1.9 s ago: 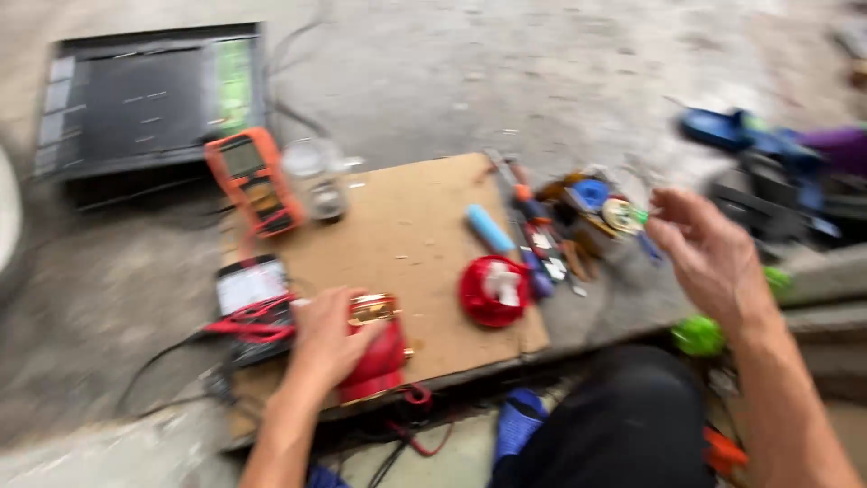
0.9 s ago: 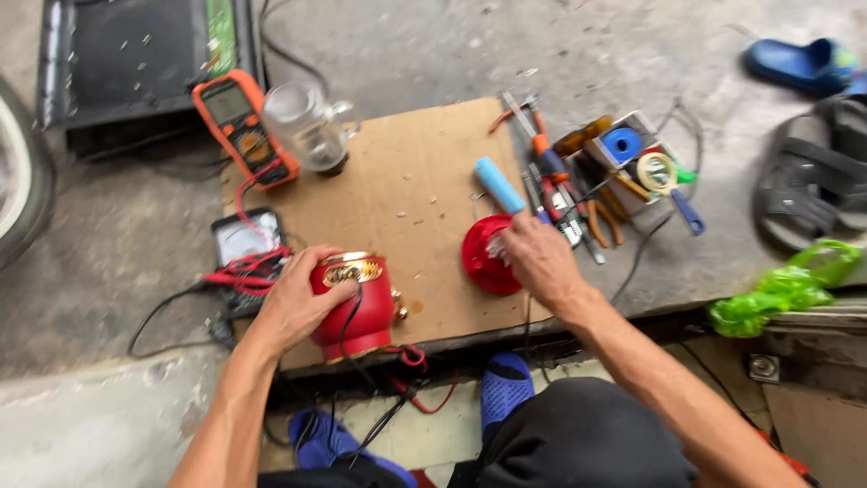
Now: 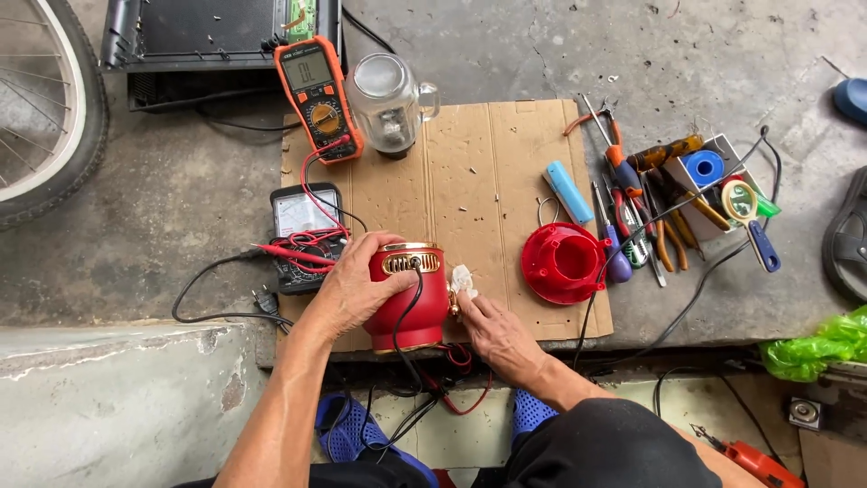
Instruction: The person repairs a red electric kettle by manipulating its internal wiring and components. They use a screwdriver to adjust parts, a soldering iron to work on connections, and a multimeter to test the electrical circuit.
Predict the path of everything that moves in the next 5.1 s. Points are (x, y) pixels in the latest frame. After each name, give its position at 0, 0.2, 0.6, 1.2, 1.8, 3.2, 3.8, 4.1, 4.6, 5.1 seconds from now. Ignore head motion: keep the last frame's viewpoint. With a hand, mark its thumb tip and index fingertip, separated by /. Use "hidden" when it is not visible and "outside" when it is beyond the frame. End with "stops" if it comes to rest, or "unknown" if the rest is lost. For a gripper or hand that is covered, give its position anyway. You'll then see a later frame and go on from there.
red kettle body with gold trim: (408, 297) (411, 296) (408, 292) (407, 295) (416, 298) (423, 297) (427, 306) (423, 310) (419, 323) (421, 332)
crumpled white tissue: (462, 282) (464, 282) (449, 257) (463, 308) (524, 308) (766, 290) stops
orange and blue screwdriver: (612, 153) (612, 153) (612, 153) (612, 153) (612, 153) (614, 151) (559, 317) (537, 353) (534, 374) (512, 389)
left hand: (418, 280)/(403, 242) (418, 279)/(404, 241) (407, 278)/(395, 245) (407, 282)/(393, 247) (419, 279)/(407, 249) (434, 282)/(423, 257) (452, 287)/(435, 268) (452, 294)/(434, 271) (437, 291)/(420, 292) (430, 311)/(424, 283)
right hand: (470, 320)/(465, 321) (469, 321)/(467, 322) (459, 268)/(459, 260) (468, 323)/(471, 322) (533, 319)/(538, 309) (608, 166)/(620, 166) (560, 329)/(540, 285) (528, 361)/(513, 333) (531, 382)/(510, 349) (519, 397)/(493, 367)

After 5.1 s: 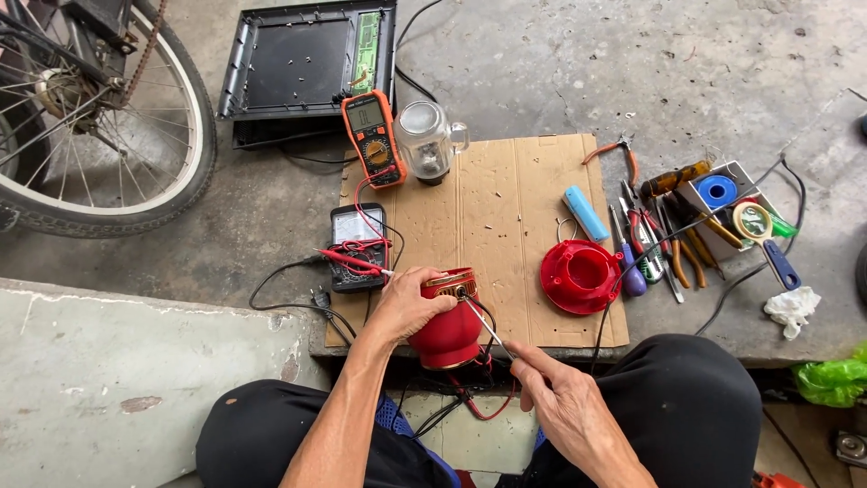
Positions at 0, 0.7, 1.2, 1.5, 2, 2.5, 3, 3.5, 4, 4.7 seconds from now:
orange and blue screwdriver: (515, 361) (510, 357) (503, 357) (509, 361) (510, 359) (507, 368) (506, 368) (526, 368) (509, 356) (517, 323)
left hand: (452, 300)/(450, 281) (457, 297)/(450, 282) (455, 295)/(448, 285) (454, 296)/(448, 285) (455, 296)/(446, 286) (447, 304)/(444, 289) (449, 311)/(446, 296) (448, 314)/(449, 300) stops
right hand: (519, 365)/(501, 346) (511, 368)/(499, 343) (507, 354)/(491, 339) (500, 365)/(495, 335) (508, 359)/(498, 334) (504, 369)/(487, 347) (502, 365)/(485, 344) (520, 354)/(491, 344) (502, 356)/(484, 362) (510, 331)/(528, 344)

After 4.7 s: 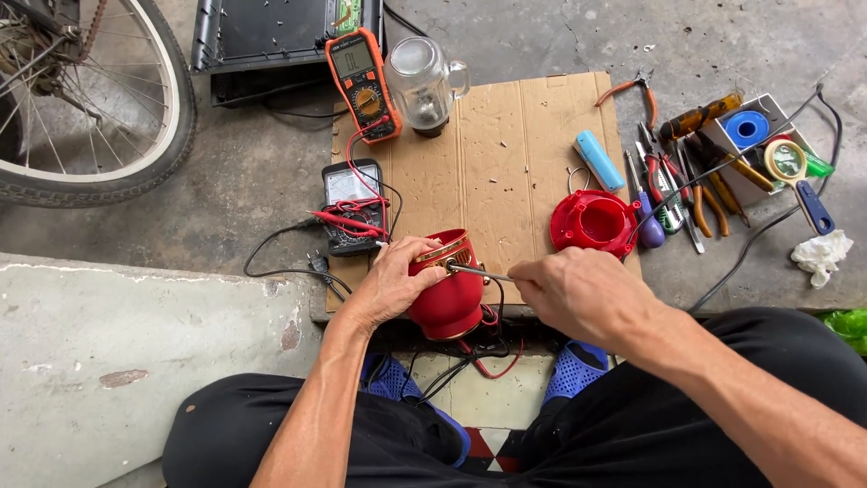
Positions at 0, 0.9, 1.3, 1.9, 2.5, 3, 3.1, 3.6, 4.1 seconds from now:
orange and blue screwdriver: (522, 281) (526, 316) (521, 330) (520, 318) (506, 317) (488, 313) (485, 315) (477, 320) (483, 285)
left hand: (446, 273)/(440, 262) (444, 266)/(439, 253) (443, 266)/(437, 252) (446, 266)/(439, 255) (451, 264)/(441, 259) (446, 260)/(435, 263) (444, 259)/(433, 264) (438, 265)/(426, 268) (443, 285)/(431, 285)
right hand: (515, 290)/(534, 303) (518, 328)/(511, 302) (504, 336)/(495, 306) (503, 321)/(517, 344) (499, 336)/(509, 303) (515, 360)/(499, 305) (500, 350)/(494, 318) (475, 346)/(486, 313) (443, 290)/(453, 271)

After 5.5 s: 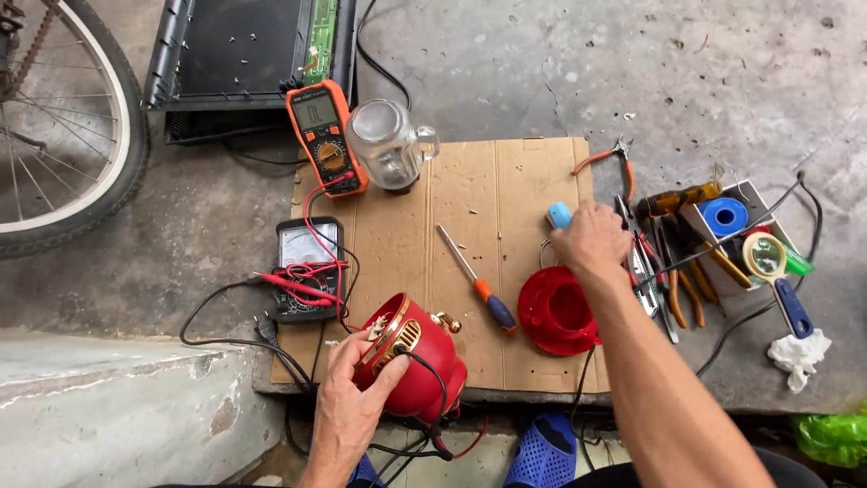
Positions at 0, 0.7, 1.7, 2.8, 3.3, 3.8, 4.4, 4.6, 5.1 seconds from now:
red kettle body with gold trim: (410, 359) (417, 373) (413, 372) (410, 370) (407, 375) stops
light blue flashlight: (565, 221) (525, 358) outside outside outside outside outside outside outside
left hand: (403, 361)/(388, 359) (412, 379)/(395, 358) (389, 386)/(384, 375) (385, 382)/(379, 364) (395, 392)/(386, 383) (401, 396)/(386, 390) (390, 400)/(383, 391) (384, 400)/(380, 391) (378, 402)/(375, 389)
right hand: (558, 229)/(579, 220) (503, 371)/(527, 357) outside outside/(448, 472) outside outside outside outside outside

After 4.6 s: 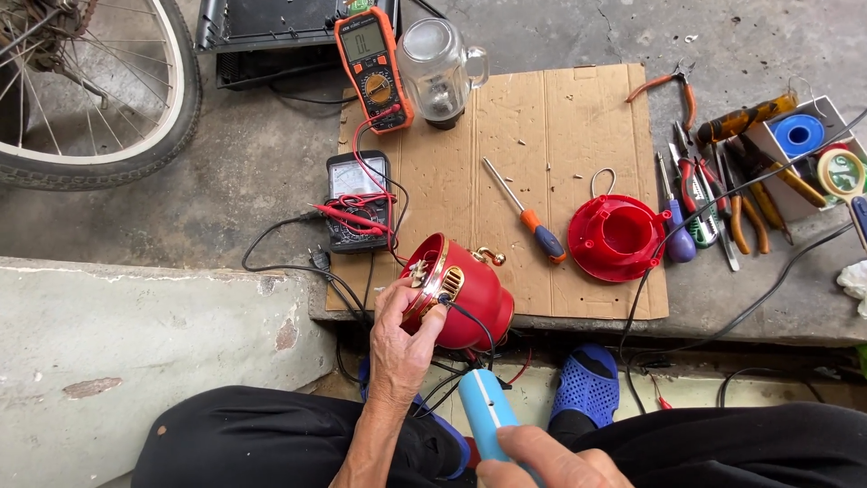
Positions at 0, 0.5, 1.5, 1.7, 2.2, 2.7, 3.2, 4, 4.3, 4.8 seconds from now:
red kettle body with gold trim: (458, 293) (458, 294) (461, 294) (459, 295) (453, 297) (436, 276) (463, 263) (463, 260) (472, 264) (479, 269)
light blue flashlight: (493, 423) (501, 411) (514, 405) (520, 406) (517, 395) (568, 370) (604, 361) (466, 228) (466, 220) (475, 229)
left hand: (439, 313)/(434, 306) (433, 316)/(429, 305) (439, 316)/(433, 308) (439, 313)/(433, 308) (446, 319)/(440, 310) (461, 302)/(452, 291) (495, 310)/(491, 303) (490, 315)/(485, 297) (502, 312)/(488, 296) (514, 308)/(501, 307)
right hand: (481, 483)/(476, 473) (495, 413)/(497, 414) (502, 387)/(510, 387) (502, 391)/(516, 381) (502, 394)/(516, 375) (557, 374)/(574, 352) (599, 362)/(609, 341) (447, 241)/(454, 190) (449, 230)/(449, 183) (465, 231)/(467, 190)

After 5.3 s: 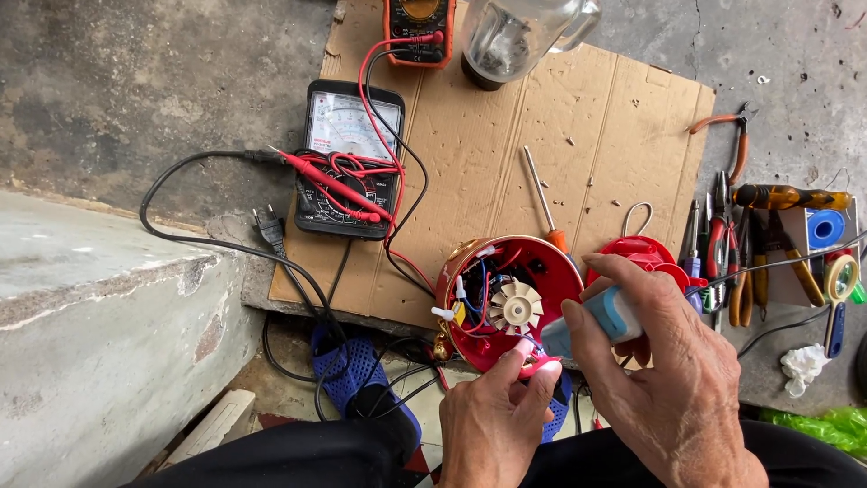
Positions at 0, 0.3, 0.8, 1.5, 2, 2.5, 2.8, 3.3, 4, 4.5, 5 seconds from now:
red kettle body with gold trim: (511, 304) (511, 302) (513, 308) (512, 313) (513, 316) (519, 316) (513, 311) (520, 323) (495, 298) (501, 300) (496, 307)
light blue flashlight: (596, 321) (594, 320) (596, 330) (601, 355) (606, 363) (738, 373) outside outside (705, 171) (685, 165) (685, 165)
small wire loop: (638, 218) (638, 218) (638, 218) (638, 218) (638, 218) (638, 218) (638, 218) (638, 218) (638, 218) (633, 213) (784, 397)
left hand: (553, 367)/(540, 353) (551, 368)/(542, 346) (560, 376)/(530, 353) (552, 375)/(535, 367) (557, 376)/(535, 353) (540, 375)/(529, 361) (502, 367)/(509, 346) (503, 382)/(494, 346) (477, 357)/(473, 371) (475, 349)/(494, 364) outside/(600, 418)
right hand: (573, 306)/(597, 261) (571, 311)/(596, 263) (579, 310)/(604, 265) (583, 315)/(606, 273) (575, 320)/(600, 276) (684, 286)/(729, 250) outside outside (675, 174)/(696, 163) (662, 193)/(658, 209) (786, 408)/(801, 388)

